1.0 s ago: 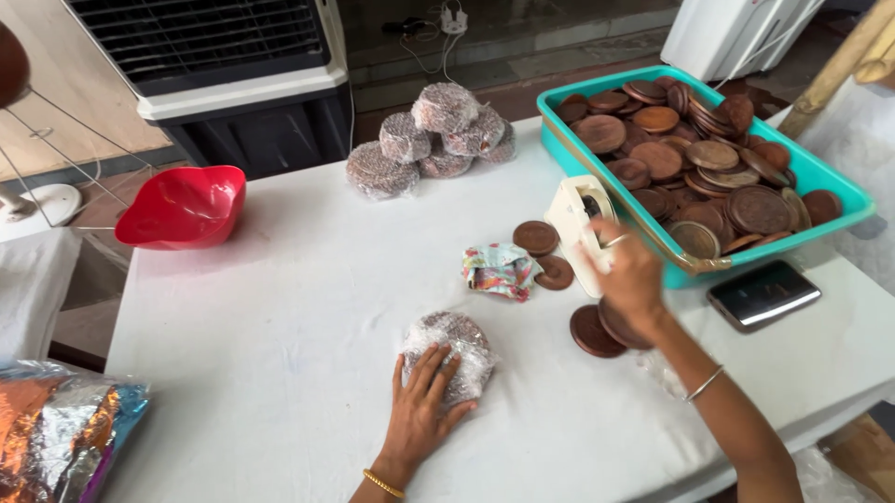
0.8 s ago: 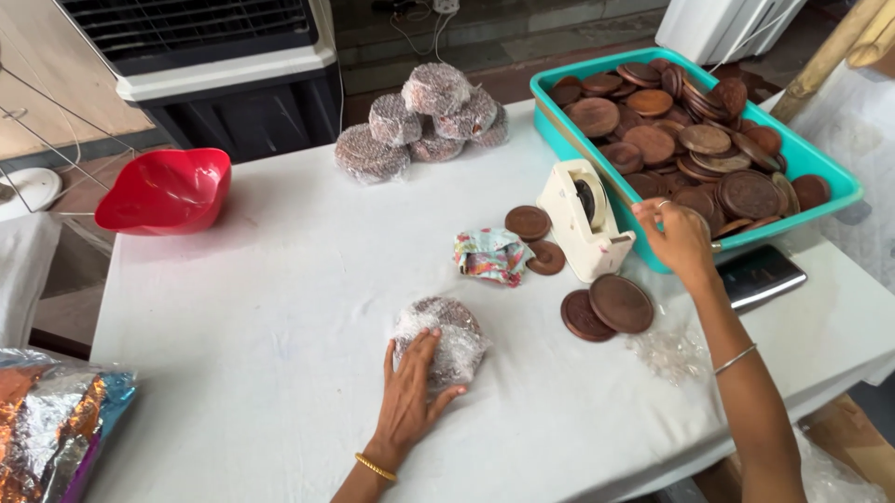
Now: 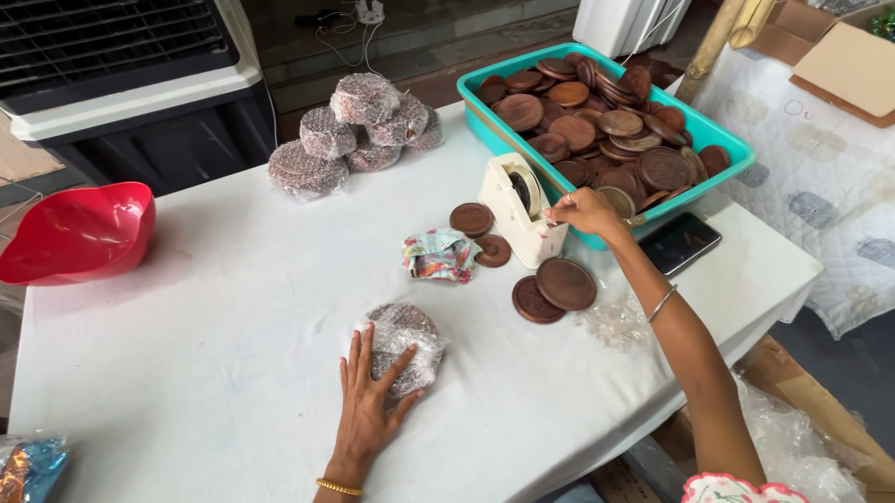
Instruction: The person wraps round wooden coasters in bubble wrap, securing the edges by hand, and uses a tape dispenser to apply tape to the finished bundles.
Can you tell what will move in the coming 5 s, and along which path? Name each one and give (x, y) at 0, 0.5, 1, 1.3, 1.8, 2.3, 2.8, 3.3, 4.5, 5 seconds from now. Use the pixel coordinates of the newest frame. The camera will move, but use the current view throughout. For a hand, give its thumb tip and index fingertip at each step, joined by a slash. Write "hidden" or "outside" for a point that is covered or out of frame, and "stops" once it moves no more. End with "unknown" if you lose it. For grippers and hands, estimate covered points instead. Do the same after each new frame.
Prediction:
bubble-wrapped coaster bundle: (401, 348) (405, 351) (405, 355) (410, 358) (394, 366) stops
left hand: (426, 396)/(415, 349) (428, 397)/(418, 350) (411, 409)/(361, 305) (428, 412)/(390, 324) (451, 410)/(344, 388) (416, 379)/(392, 318) (403, 369)/(395, 330) (402, 371)/(374, 316) (409, 377)/(405, 344) (408, 375)/(405, 345)
right hand: (547, 213)/(555, 216) (561, 234)/(562, 239) (581, 252)/(580, 246) (505, 346)/(500, 290) (428, 291)/(414, 275) (441, 297)/(438, 304) (426, 315)/(416, 272) (413, 335)/(391, 288) (420, 326)/(427, 335) (404, 330)/(415, 340)

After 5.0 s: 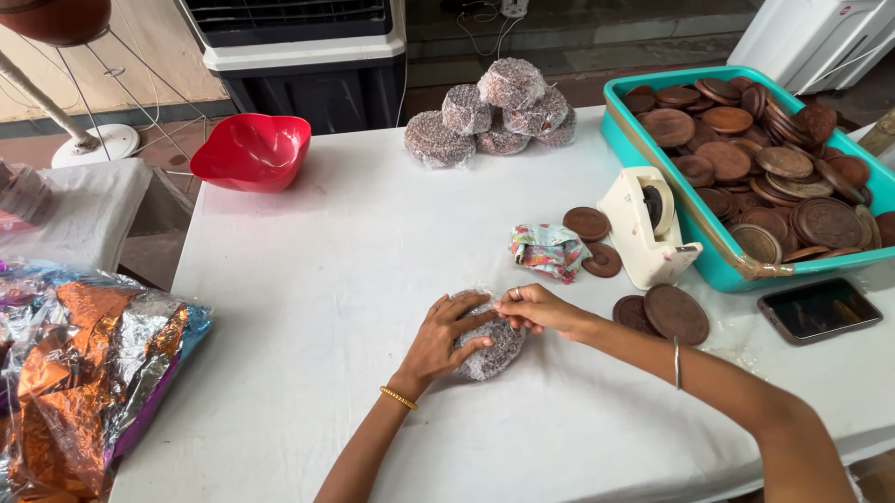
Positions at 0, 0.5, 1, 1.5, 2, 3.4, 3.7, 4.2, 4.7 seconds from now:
bubble-wrapped coaster bundle: (485, 337) (485, 335) (486, 336) (486, 334) (485, 335) (491, 329) (502, 330) (494, 318) (442, 278)
left hand: (494, 345)/(495, 317) (491, 337)/(491, 310) (491, 335)/(492, 311) (490, 334)/(491, 310) (488, 334)/(490, 310) (486, 329)/(491, 302) (488, 338)/(501, 310) (492, 353)/(505, 310) (451, 287)/(413, 263)
right hand: (497, 304)/(503, 316) (505, 300)/(525, 320) (497, 305)/(499, 308) (495, 303)/(506, 315) (494, 307)/(507, 315) (488, 297)/(507, 304) (508, 302)/(503, 293) (512, 275)/(494, 287) (506, 305)/(496, 302)

